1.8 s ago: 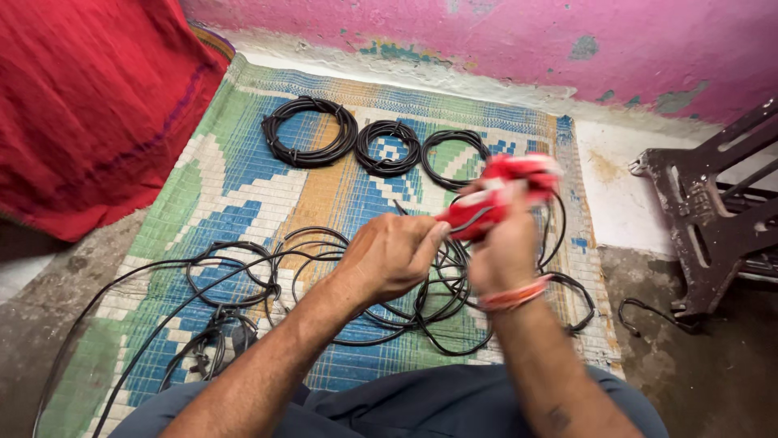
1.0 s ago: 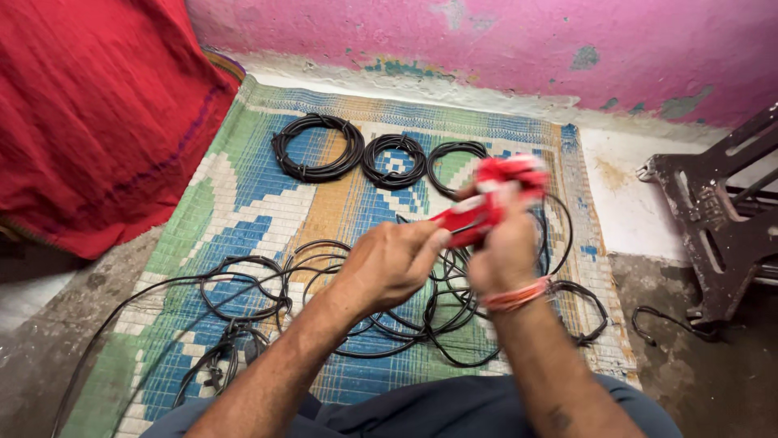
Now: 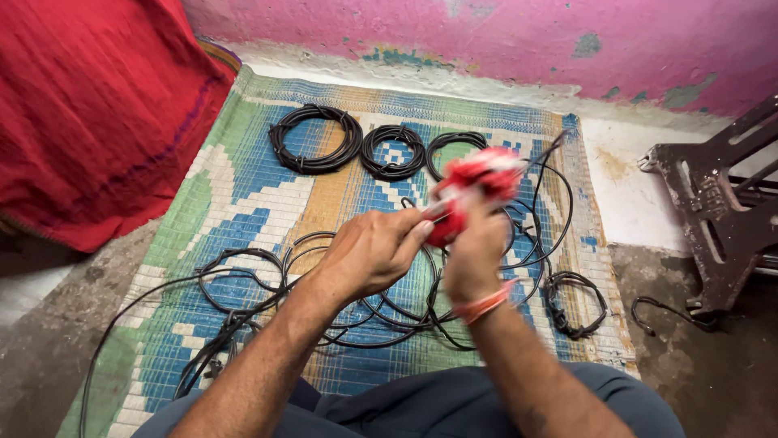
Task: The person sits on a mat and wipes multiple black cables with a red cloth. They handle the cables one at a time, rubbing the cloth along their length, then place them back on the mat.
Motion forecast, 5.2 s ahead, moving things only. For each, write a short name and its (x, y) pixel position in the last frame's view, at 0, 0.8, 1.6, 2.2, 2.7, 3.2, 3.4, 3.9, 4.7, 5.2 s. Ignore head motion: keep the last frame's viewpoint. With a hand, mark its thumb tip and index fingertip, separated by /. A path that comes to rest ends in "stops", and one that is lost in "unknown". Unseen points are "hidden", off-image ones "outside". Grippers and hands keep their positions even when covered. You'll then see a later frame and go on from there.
red cloth with white spots: (477, 185) (587, 188) (459, 191) (465, 190) (448, 201) (452, 206) (514, 190) (501, 189) (508, 193) (525, 186)
long loose black cable: (435, 217) (469, 207) (426, 217) (435, 213) (422, 223) (430, 226) (452, 223) (452, 219) (457, 219) (459, 222)
left hand: (427, 226)/(418, 233) (435, 221)/(421, 230) (432, 221)/(423, 227) (431, 225)/(426, 230) (433, 225)/(423, 230) (438, 233)/(429, 235) (434, 230)/(413, 239) (434, 228)/(418, 235) (444, 224)/(429, 230) (441, 227)/(425, 237)
right hand: (478, 187)/(455, 177) (612, 171)/(563, 166) (461, 187)/(437, 176) (465, 195)/(439, 193) (448, 200)/(425, 198) (452, 204)/(426, 200) (531, 182)/(504, 176) (511, 177)/(491, 173) (520, 188)/(493, 179) (540, 178)/(511, 169)

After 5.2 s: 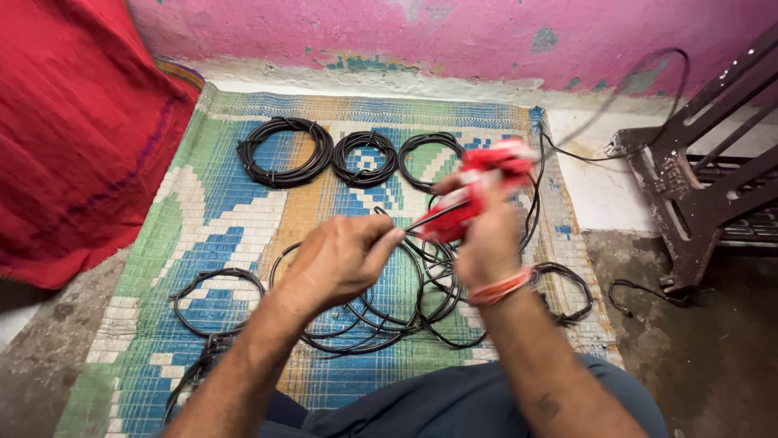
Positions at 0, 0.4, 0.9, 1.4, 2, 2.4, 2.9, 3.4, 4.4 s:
red cloth with white spots: (481, 183) (520, 180) (505, 177) (471, 177) (519, 172) (432, 190) (418, 201) (428, 194) (427, 200)
long loose black cable: (419, 224) (436, 219) (430, 212) (414, 212) (429, 208) (398, 212) (391, 221) (391, 222) (393, 209)
left hand: (400, 231)/(387, 242) (395, 230)/(370, 244) (399, 226)/(374, 242) (394, 227)/(383, 239) (399, 224)/(379, 237) (395, 225)/(386, 233) (397, 233)/(389, 238) (400, 233)/(391, 243) (393, 204)/(402, 235)
right hand: (494, 173)/(466, 166) (551, 159)/(519, 153) (527, 165)/(501, 158) (487, 168)/(457, 159) (547, 149)/(511, 144) (442, 188)/(421, 185) (421, 203)/(406, 192) (425, 188)/(399, 185) (433, 181)/(402, 191)

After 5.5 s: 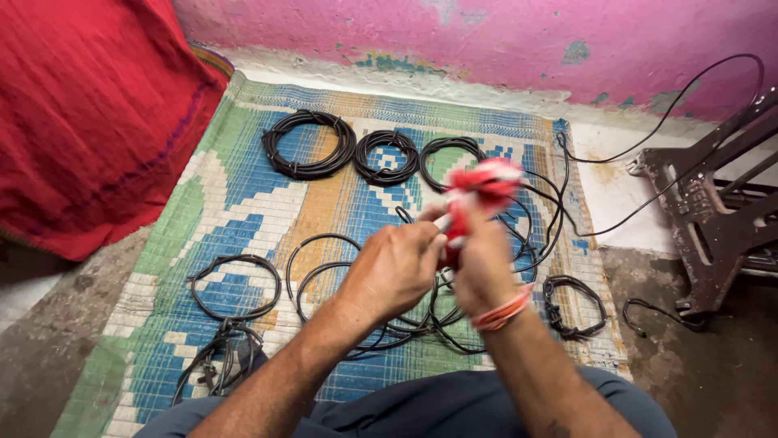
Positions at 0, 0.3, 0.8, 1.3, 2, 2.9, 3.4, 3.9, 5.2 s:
red cloth with white spots: (481, 192) (484, 190) (478, 190) (470, 197) (494, 187) (469, 189) (492, 181) (567, 182) (461, 200)
long loose black cable: (440, 229) (457, 238) (446, 233) (424, 230) (445, 199) (434, 222) (416, 205) (440, 199) (430, 215)
left hand: (440, 241)/(432, 254) (452, 250)/(435, 261) (447, 246)/(435, 257) (433, 232)/(443, 226) (422, 196)/(399, 238) (430, 208)/(399, 240) (393, 173)/(368, 215) (386, 179)/(358, 221) (433, 201)/(406, 242)
right hand: (462, 191)/(441, 195) (490, 186)/(473, 182) (468, 189)/(451, 189) (470, 192)/(453, 182) (511, 178)/(489, 177) (464, 197)/(440, 201) (495, 184)/(467, 192) (598, 159)/(559, 164) (471, 199)/(455, 175)

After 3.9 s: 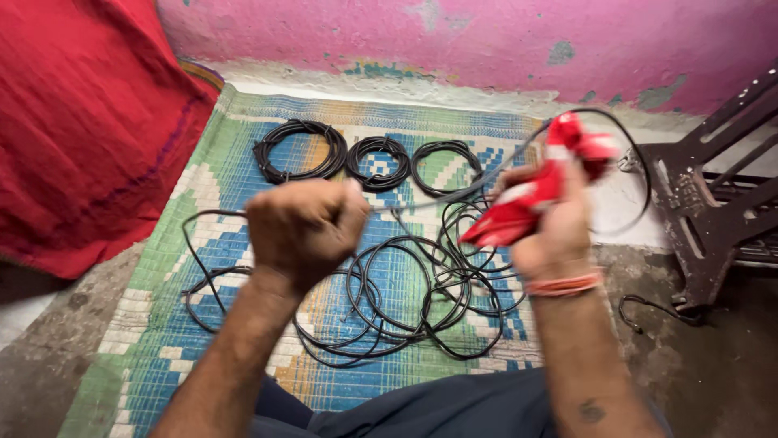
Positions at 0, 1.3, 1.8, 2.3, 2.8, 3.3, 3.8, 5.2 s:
red cloth with white spots: (545, 180) (440, 203) (468, 209) (453, 209) (489, 210) (552, 205) (552, 207) (446, 242)
long loose black cable: (419, 203) (409, 219) (406, 233) (418, 249) (428, 250) (416, 230) (410, 200) (410, 243)
left hand: (362, 186)/(337, 229) (410, 206)/(386, 248) (410, 224)/(385, 257) (413, 227)/(393, 254) (410, 220)/(385, 256) (365, 183)/(337, 225) (308, 159)/(287, 203) (399, 214)/(375, 243)
right hand: (573, 156)/(536, 163) (448, 201)/(432, 179) (422, 210)/(404, 197) (431, 207)/(424, 222) (453, 193)/(447, 216) (565, 156)/(555, 185) (593, 160)/(579, 183) (445, 188)/(442, 219)

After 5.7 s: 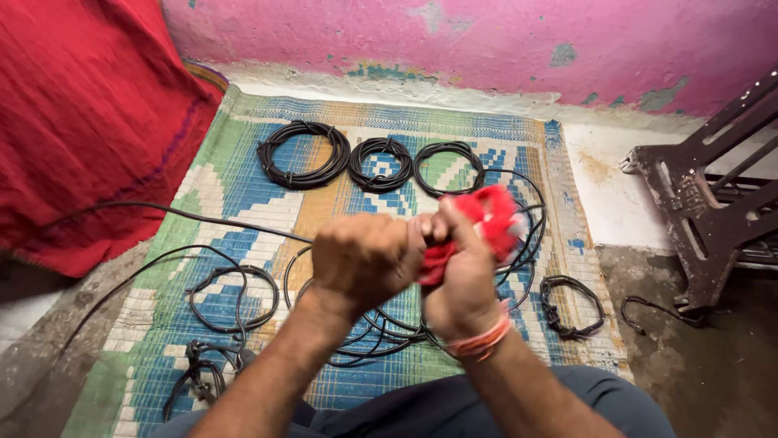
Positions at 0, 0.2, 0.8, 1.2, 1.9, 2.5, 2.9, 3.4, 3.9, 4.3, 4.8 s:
red cloth with white spots: (480, 226) (506, 209) (553, 200) (477, 227) (587, 196) (676, 176) (455, 207) (454, 209) (478, 203) (545, 159) (391, 196)
long loose black cable: (421, 241) (403, 197) (412, 168) (432, 155) (431, 196) (304, 129) (416, 229) (420, 235) (437, 224) (428, 200) (386, 220)
left hand: (418, 204)/(392, 233) (330, 177)/(307, 214) (298, 148)/(274, 197) (364, 168)/(352, 215) (373, 175)/(349, 223) (262, 117)/(259, 174) (415, 207)/(394, 243) (428, 227)/(400, 258) (434, 232)/(401, 260) (414, 211)/(375, 250) (400, 214)/(376, 235)
right hand: (463, 186)/(455, 216) (544, 159)/(544, 182) (589, 145)/(576, 172) (520, 175)/(499, 204) (586, 153)/(565, 181) (768, 151)/(657, 161) (448, 202)/(412, 210) (446, 190)/(420, 206) (483, 188)/(458, 192) (509, 173)/(517, 174) (409, 233)/(392, 194)

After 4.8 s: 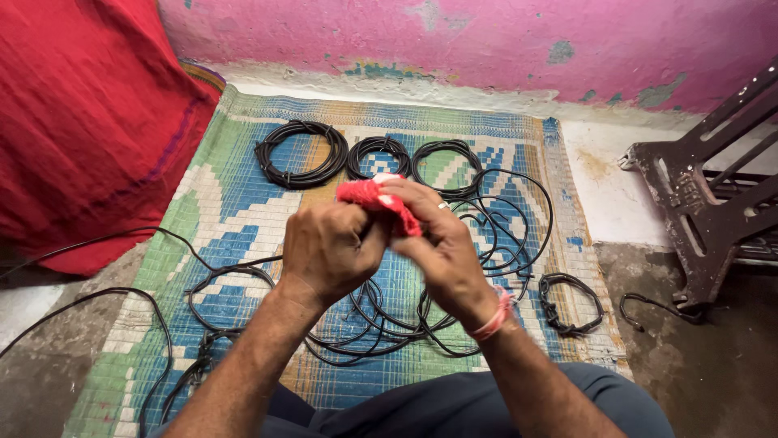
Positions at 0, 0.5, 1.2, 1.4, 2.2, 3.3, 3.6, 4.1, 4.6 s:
red cloth with white spots: (383, 198) (409, 208) (424, 201) (455, 190) (600, 190) (487, 195) (466, 198) (499, 193) (545, 191)
long loose black cable: (379, 221) (425, 239) (446, 246) (459, 243) (421, 198) (469, 239) (465, 249) (480, 254) (504, 256)
left hand: (393, 216)/(370, 237) (430, 242)/(399, 263) (447, 253)/(416, 274) (457, 259)/(418, 289) (409, 211)/(388, 260) (460, 255)/(430, 290) (466, 273)/(429, 298) (479, 273)/(441, 300) (493, 282)/(452, 311)
right hand: (402, 235)/(384, 196) (429, 209)/(415, 207) (452, 197)/(414, 198) (474, 187)/(448, 194) (598, 168)/(557, 166) (506, 164)/(445, 173) (488, 179)/(447, 180) (530, 177)/(490, 173) (574, 175)/(535, 162)

